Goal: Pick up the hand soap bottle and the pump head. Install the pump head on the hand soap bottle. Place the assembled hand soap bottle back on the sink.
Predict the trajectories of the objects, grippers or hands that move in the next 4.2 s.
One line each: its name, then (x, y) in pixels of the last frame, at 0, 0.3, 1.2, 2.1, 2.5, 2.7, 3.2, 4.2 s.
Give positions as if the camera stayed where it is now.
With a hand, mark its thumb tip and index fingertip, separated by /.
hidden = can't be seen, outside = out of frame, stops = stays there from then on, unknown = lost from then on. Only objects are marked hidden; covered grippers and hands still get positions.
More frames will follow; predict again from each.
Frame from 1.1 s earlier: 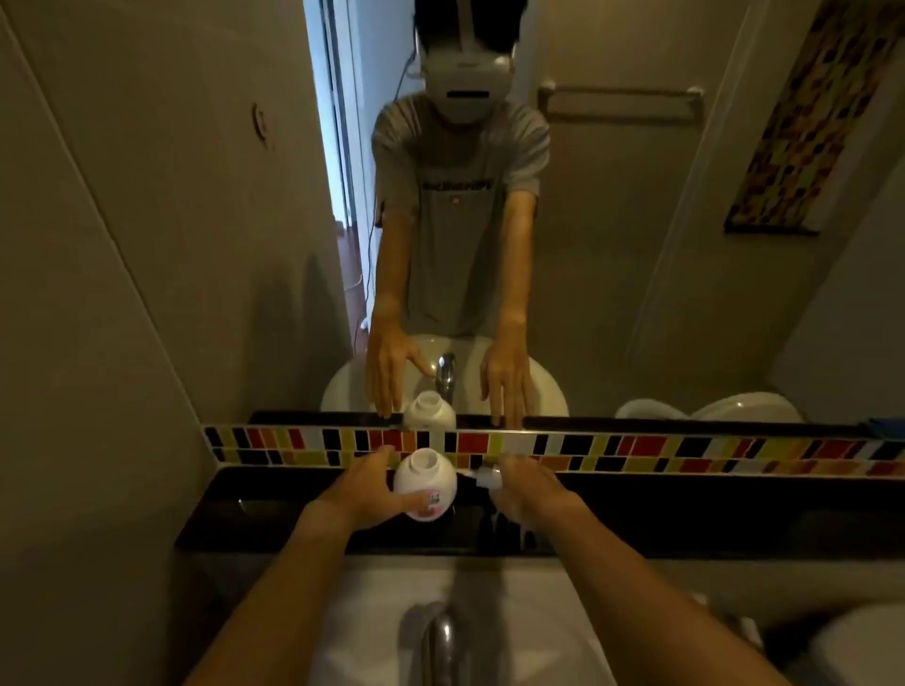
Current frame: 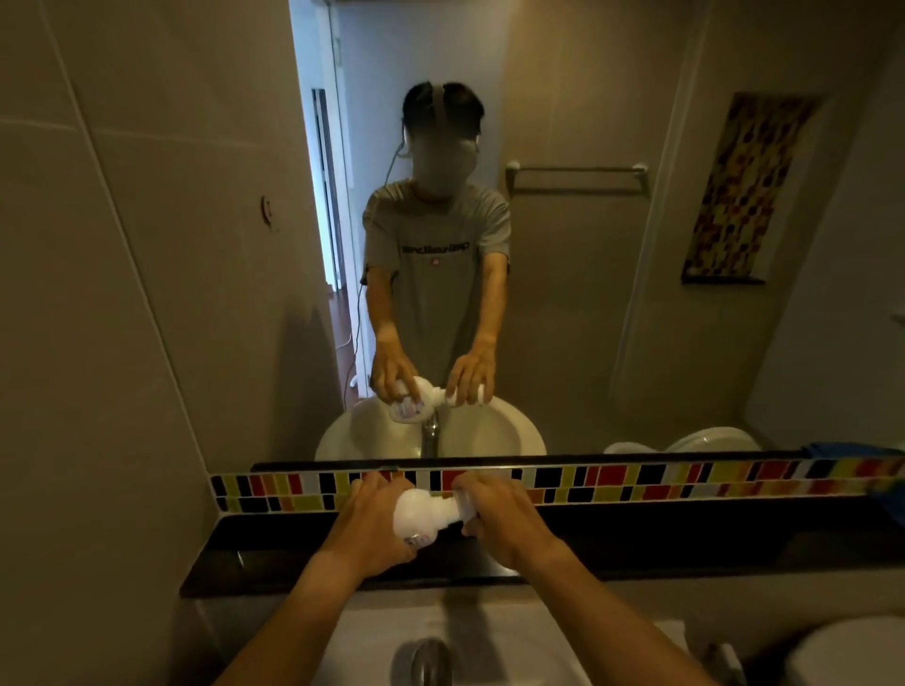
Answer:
white hand soap bottle with pink label: (417, 518) (428, 516) (446, 528) (458, 534) (460, 527) (454, 529) (447, 525) (458, 528)
white pump head: (464, 505) (464, 504) (473, 453) (489, 455) (492, 452) (490, 455) (488, 457) (479, 454)
left hand: (423, 547)/(417, 486) (442, 554)/(432, 488) (477, 532)/(449, 497) (488, 531)/(465, 506) (488, 527)/(465, 503) (483, 532)/(461, 506) (478, 527)/(450, 498) (470, 522)/(456, 502)
right hand: (463, 525)/(452, 485) (458, 528)/(452, 478) (464, 478)/(464, 480) (459, 474)/(457, 480) (463, 466)/(456, 485) (456, 472)/(458, 483) (451, 462)/(458, 462) (458, 466)/(454, 471)

